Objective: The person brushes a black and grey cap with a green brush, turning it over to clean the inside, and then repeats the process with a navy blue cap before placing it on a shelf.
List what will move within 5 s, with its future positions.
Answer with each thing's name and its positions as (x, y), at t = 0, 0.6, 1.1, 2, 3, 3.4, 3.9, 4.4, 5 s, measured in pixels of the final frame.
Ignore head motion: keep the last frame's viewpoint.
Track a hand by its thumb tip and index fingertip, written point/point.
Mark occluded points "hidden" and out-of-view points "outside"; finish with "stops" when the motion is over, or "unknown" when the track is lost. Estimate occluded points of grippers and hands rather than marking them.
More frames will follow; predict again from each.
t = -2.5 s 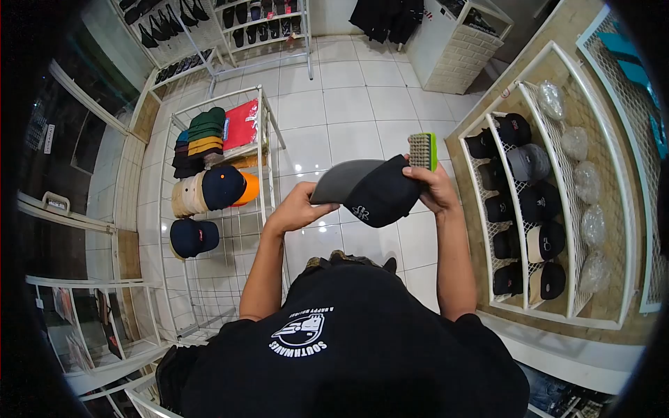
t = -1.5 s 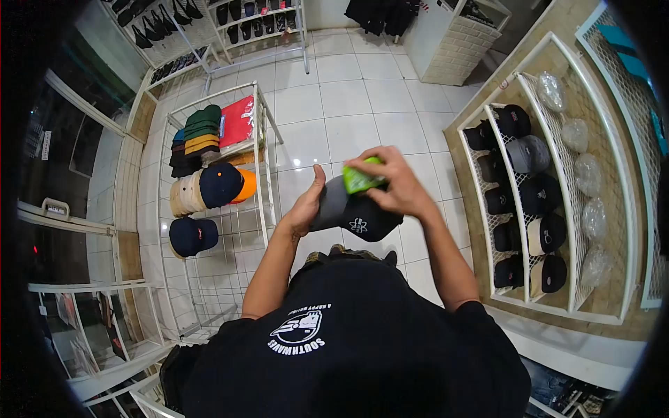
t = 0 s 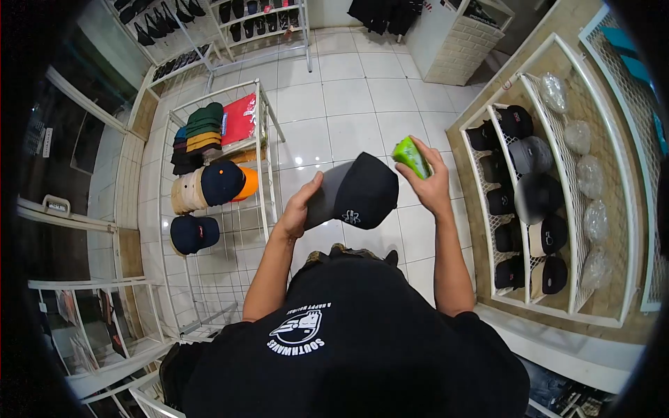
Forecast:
black cap with grey brim: (355, 193) (347, 210) (342, 212) (326, 197) (338, 199) stops
green brush: (411, 158) (378, 181) (391, 167) (347, 202) (364, 169) (371, 171) (376, 169) (373, 168) (382, 162)
left hand: (316, 169)/(339, 178) (349, 203)/(356, 187) (341, 198)/(348, 188) (321, 159)/(336, 171) (329, 160)/(346, 171) (320, 167)/(338, 173) (309, 168)/(334, 169) (311, 176)/(330, 173) (314, 170)/(336, 169)
right hand: (401, 167)/(406, 138) (370, 200)/(364, 159) (384, 181)/(383, 146) (357, 211)/(332, 188) (356, 184)/(361, 148) (360, 174)/(369, 146) (371, 168)/(383, 141) (365, 172)/(379, 139) (370, 166)/(384, 135)

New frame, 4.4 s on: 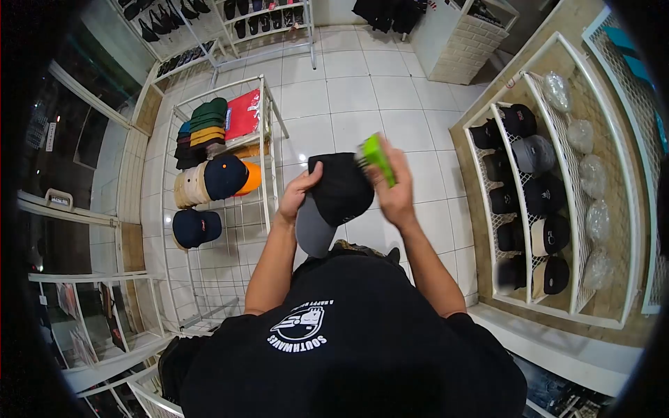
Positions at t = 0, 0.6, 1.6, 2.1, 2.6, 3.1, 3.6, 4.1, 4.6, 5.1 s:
black cap with grey brim: (332, 196) (335, 193) (340, 159) (359, 166) (357, 193) (355, 198) (357, 205) (359, 206) (358, 212) (353, 211)
green brush: (375, 160) (384, 154) (385, 186) (393, 173) (380, 156) (377, 156) (375, 157) (378, 159) (370, 168) (378, 162)
left hand: (313, 168)/(332, 166) (317, 162)/(338, 162) (326, 152)/(328, 137) (347, 153)/(362, 158) (352, 176)/(363, 178) (352, 181)/(360, 179) (360, 188)/(366, 189) (357, 190)/(365, 187) (357, 192)/(366, 187) (353, 194)/(363, 186)
right hand: (367, 164)/(381, 132) (372, 158)/(387, 128) (395, 169)/(376, 167) (381, 174)/(398, 148) (371, 162)/(383, 133) (368, 162)/(378, 133) (366, 164)/(373, 133) (371, 164)/(377, 134) (367, 170)/(374, 140) (370, 165)/(377, 135)

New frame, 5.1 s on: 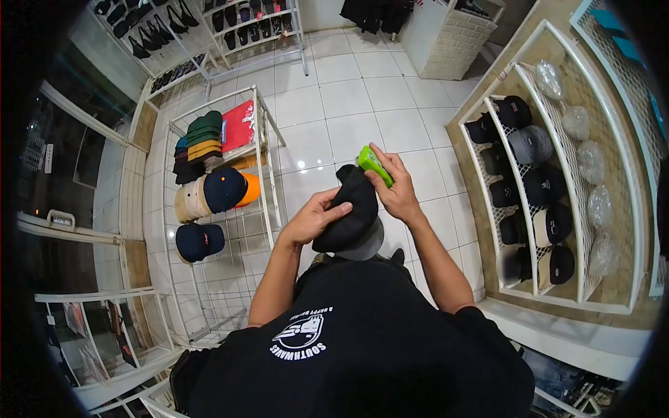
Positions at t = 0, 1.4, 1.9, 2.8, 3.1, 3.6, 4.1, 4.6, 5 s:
black cap with grey brim: (352, 216) (361, 203) (369, 209) (357, 206) (351, 186) (356, 198) (349, 198) stops
green brush: (373, 166) (376, 162) (387, 166) (385, 165) (395, 179) (382, 158) (371, 154) (373, 173) (377, 172)
left hand: (350, 200)/(360, 191) (369, 207)/(370, 187) (377, 206)/(379, 189) (362, 213)/(368, 194) (345, 192)/(347, 171) (364, 206)/(366, 196) (356, 207)/(358, 196) (347, 200)/(349, 184) (353, 199)/(356, 184)
right hand: (365, 170)/(371, 139) (368, 173)/(376, 137) (372, 183)/(380, 147) (377, 171)/(384, 143) (395, 173)/(391, 156) (368, 165)/(383, 132) (360, 162)/(373, 129) (361, 182)/(376, 148) (367, 181)/(384, 148)

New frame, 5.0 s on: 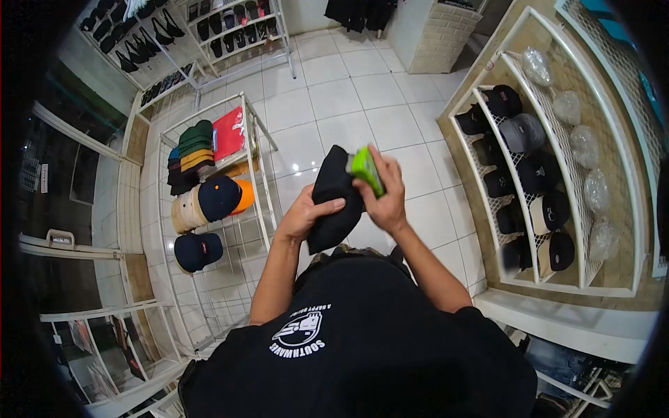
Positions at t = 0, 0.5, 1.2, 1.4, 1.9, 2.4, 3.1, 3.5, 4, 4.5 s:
black cap with grey brim: (336, 199) (346, 179) (358, 176) (357, 178) (373, 184) (358, 188) (370, 178) (422, 163) (479, 169) (481, 174)
green brush: (365, 171) (399, 161) (414, 155) (399, 146) (361, 151) (372, 150) (366, 145) (450, 141) (504, 145) (502, 145)
left hand: (342, 200)/(345, 184) (349, 206)/(379, 188) (333, 184)/(335, 172) (335, 182)/(339, 171) (352, 190)/(357, 175) (344, 190)/(348, 173) (356, 187)/(358, 165) (412, 166)/(408, 144) (475, 146)/(471, 160) (476, 152)/(471, 167)
right hand: (356, 181)/(370, 147) (380, 149)/(382, 150) (394, 165)/(407, 131) (392, 153)/(415, 118) (353, 156)/(374, 129) (363, 151)/(384, 127) (359, 149)/(378, 122) (443, 141)/(461, 123) (493, 150)/(514, 130) (490, 152)/(507, 129)

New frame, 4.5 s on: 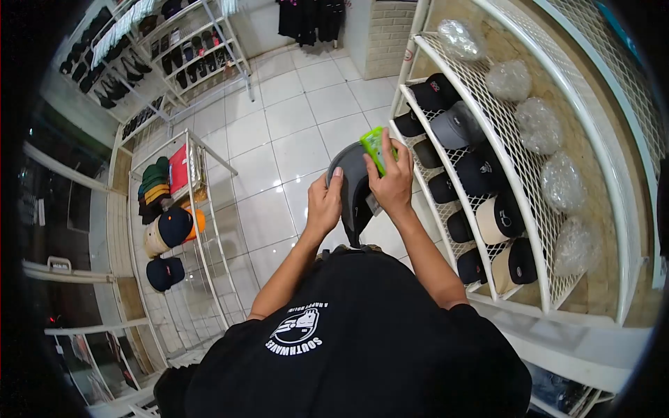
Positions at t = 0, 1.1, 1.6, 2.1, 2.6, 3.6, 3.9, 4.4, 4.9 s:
black cap with grey brim: (353, 190) (350, 185) (349, 197) (357, 193) (359, 190) (362, 170) (359, 198) (369, 214) (369, 215)
green brush: (375, 149) (373, 148) (362, 162) (381, 165) (390, 158) (415, 155) (396, 158) (349, 182) (348, 175)
left hand: (337, 166)/(341, 184) (336, 170)/(340, 181) (336, 176)/(341, 190) (345, 181)/(348, 182) (346, 185)/(349, 181) (319, 192)/(325, 177) (333, 191)/(324, 198) (335, 190)/(332, 188) (337, 190)/(336, 193)
right hand: (362, 162)/(378, 129) (366, 154)/(382, 125) (357, 171)/(370, 139) (374, 172)/(391, 145) (383, 163)/(398, 134) (395, 164)/(402, 145) (383, 175)/(384, 157) (344, 189)/(355, 160) (347, 184)/(359, 154)

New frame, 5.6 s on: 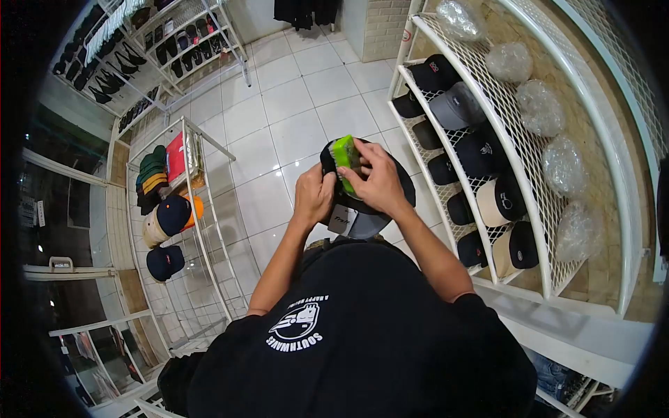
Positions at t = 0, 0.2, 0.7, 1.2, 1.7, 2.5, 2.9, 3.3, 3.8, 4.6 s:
black cap with grey brim: (366, 193) (358, 186) (359, 187) (363, 187) (354, 173) (361, 191) (364, 187) (363, 183) (367, 180) (364, 167)
green brush: (346, 163) (377, 153) (372, 149) (370, 151) (392, 145) (374, 161) (359, 156) (349, 172) (376, 144) (415, 143)
left hand: (330, 168)/(330, 170) (327, 167)/(328, 167) (337, 172)/(338, 166) (340, 171)/(341, 160) (327, 168)/(318, 165) (335, 177)/(345, 179) (343, 193)/(350, 167) (340, 190)/(348, 163) (350, 193)/(356, 158) (332, 170)/(345, 167)
right hand: (340, 170)/(353, 139) (367, 155)/(389, 136) (360, 153)/(385, 137) (356, 153)/(384, 140) (382, 148)/(406, 129) (366, 165)/(373, 135) (351, 170)/(363, 138) (349, 177)/(355, 148) (364, 147)/(386, 125) (406, 144)/(424, 130)

